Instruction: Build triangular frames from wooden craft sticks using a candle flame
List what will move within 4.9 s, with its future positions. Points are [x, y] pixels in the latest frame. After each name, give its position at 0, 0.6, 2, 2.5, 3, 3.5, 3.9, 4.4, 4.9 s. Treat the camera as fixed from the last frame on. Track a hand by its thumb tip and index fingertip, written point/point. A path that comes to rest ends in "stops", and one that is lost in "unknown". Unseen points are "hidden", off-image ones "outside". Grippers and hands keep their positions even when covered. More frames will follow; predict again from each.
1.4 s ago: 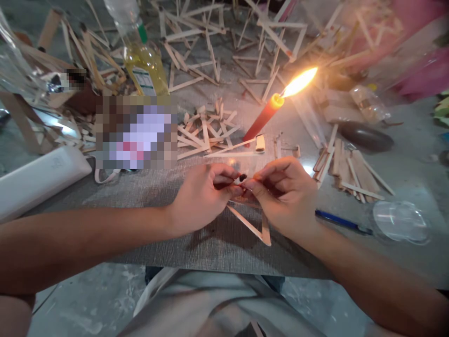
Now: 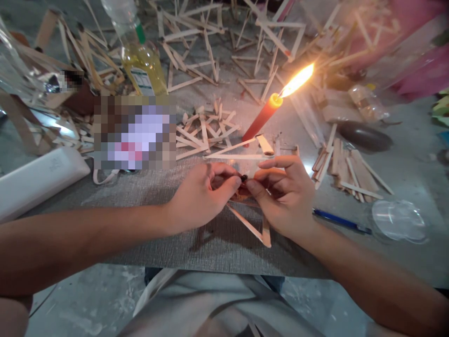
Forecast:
triangular craft stick frame with black-tipped stick: [252, 218] [252, 219] [250, 220] [230, 207] [234, 206] stops
triangular craft stick frame with projecting stick: [247, 153] [247, 153] [248, 154] [256, 151] [251, 156] [250, 156] [246, 158] stops
left hand: [243, 181]/[243, 183] [247, 180]/[244, 189] [249, 181]/[250, 190] [221, 163]/[225, 169] [220, 160]/[219, 177] [223, 162]/[228, 167] [231, 167]/[227, 179] [234, 175]/[239, 179] [238, 181]/[245, 184]
right hand: [247, 181]/[262, 170] [247, 182]/[262, 170] [249, 184]/[263, 171] [255, 175]/[271, 160] [254, 179]/[269, 163] [254, 180]/[267, 163] [249, 183]/[261, 166] [246, 184]/[258, 166] [245, 185]/[258, 166]

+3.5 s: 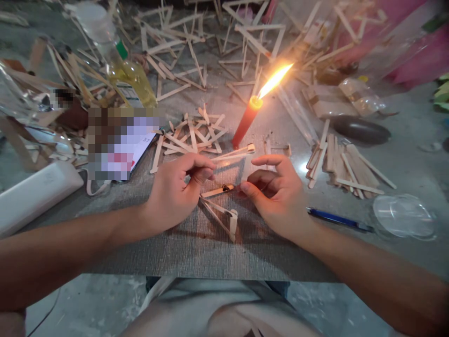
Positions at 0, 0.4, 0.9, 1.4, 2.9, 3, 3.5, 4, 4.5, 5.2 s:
triangular craft stick frame with black-tipped stick: [221, 212] [221, 211] [222, 213] [223, 214] [224, 214] [223, 214] [226, 217] [227, 217] [230, 214] [235, 227]
triangular craft stick frame with projecting stick: [236, 159] [233, 162] [229, 162] [229, 161] [231, 162] [231, 164] [232, 166] [234, 169] [234, 168] [229, 166]
left hand: [208, 167]/[214, 172] [217, 171]/[214, 183] [222, 180]/[227, 183] [225, 185]/[232, 188] [220, 179]/[227, 181] [220, 180]/[227, 182] [219, 185]/[222, 187] [212, 212]/[211, 221] [226, 227]/[213, 235] [230, 246]/[212, 256]
right hand: [240, 183]/[254, 165] [236, 186]/[249, 168] [232, 188]/[245, 169] [231, 189]/[244, 169] [234, 187]/[247, 169] [232, 189]/[244, 172] [238, 198]/[232, 186] [239, 201]/[233, 196] [240, 197]/[232, 194] [239, 196]/[226, 184]

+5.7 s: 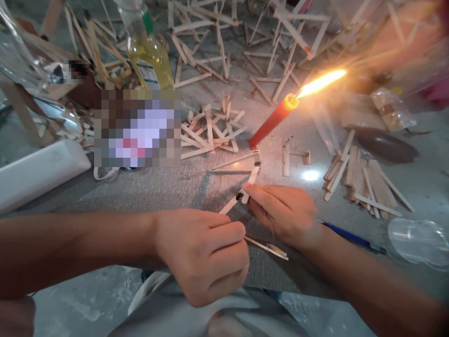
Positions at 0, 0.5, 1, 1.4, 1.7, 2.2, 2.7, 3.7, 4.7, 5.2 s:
triangular craft stick frame with black-tipped stick: [253, 240] [258, 247] [262, 253] [271, 261] [261, 248] [247, 231] [237, 230] [241, 237] [252, 232] [256, 239]
triangular craft stick frame with projecting stick: [243, 168] [235, 172] [230, 176] [233, 177] [237, 174] [237, 167] [238, 168] [262, 169] [254, 160] [254, 159]
left hand: [246, 262]/[226, 260] [248, 277]/[232, 268] [250, 287]/[235, 274] [248, 286]/[239, 279] unknown
right hand: [250, 197]/[241, 189] [247, 202]/[238, 189] [246, 204]/[235, 193] [251, 204]/[238, 195] [254, 202]/[242, 195] [252, 196]/[242, 185] [254, 197]/[240, 187] [267, 201]/[255, 198] [256, 197]/[250, 183] [255, 199]/[250, 185]

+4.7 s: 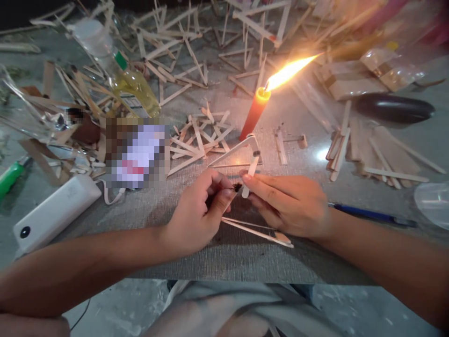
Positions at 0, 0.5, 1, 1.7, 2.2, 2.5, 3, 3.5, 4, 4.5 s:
triangular craft stick frame with black-tipped stick: [254, 229] [258, 236] [260, 242] [260, 247] [268, 248] [264, 247] stops
left hand: [230, 191]/[229, 192] [231, 197]/[233, 196] [233, 200]/[237, 201] [236, 200]/[233, 201] [235, 203]/[244, 202] [233, 202]/[236, 195] [235, 201]/[243, 198] [235, 202]/[244, 202] [237, 203]/[245, 197] [236, 204]/[237, 189]
right hand: [252, 193]/[242, 181] [252, 196]/[242, 184] [252, 200]/[241, 187] [254, 201]/[240, 190] [254, 202]/[240, 193] [256, 201]/[242, 192] [255, 201]/[240, 191] [255, 201]/[243, 191] stops

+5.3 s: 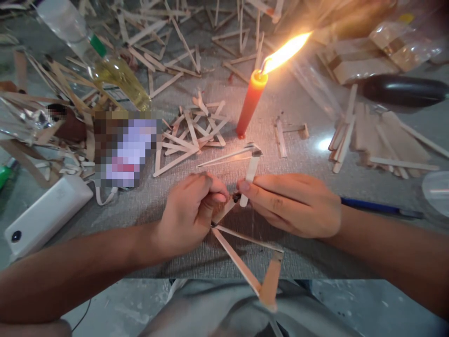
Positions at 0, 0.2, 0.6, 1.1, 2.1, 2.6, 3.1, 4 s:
triangular craft stick frame with black-tipped stick: [250, 255] [248, 257] [240, 254] [235, 250] [231, 242] [232, 240] [239, 242] [240, 237]
left hand: [228, 191]/[226, 203] [222, 188]/[231, 200] [220, 192]/[225, 184] [225, 188]/[226, 193] [226, 187]/[222, 194] [222, 189]/[236, 193] [227, 194]/[220, 183] [230, 191]/[237, 190]
right hand: [253, 200]/[236, 197] [252, 202]/[240, 194] [252, 202]/[240, 193] [251, 198]/[239, 193] [244, 195]/[233, 188] [244, 192]/[232, 185] [243, 195]/[232, 186] [246, 191]/[232, 186]

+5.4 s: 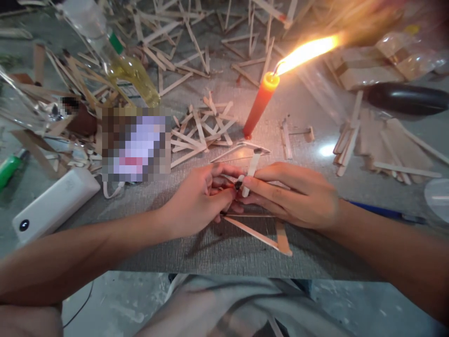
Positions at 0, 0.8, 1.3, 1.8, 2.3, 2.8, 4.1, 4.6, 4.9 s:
left hand: [240, 195]/[246, 180] [238, 198]/[249, 178] [243, 192]/[247, 175] [241, 194]/[249, 181] [247, 197]/[253, 184] [243, 195]/[253, 182] [243, 195]/[243, 183] [246, 192]/[240, 185] [238, 194]/[232, 175]

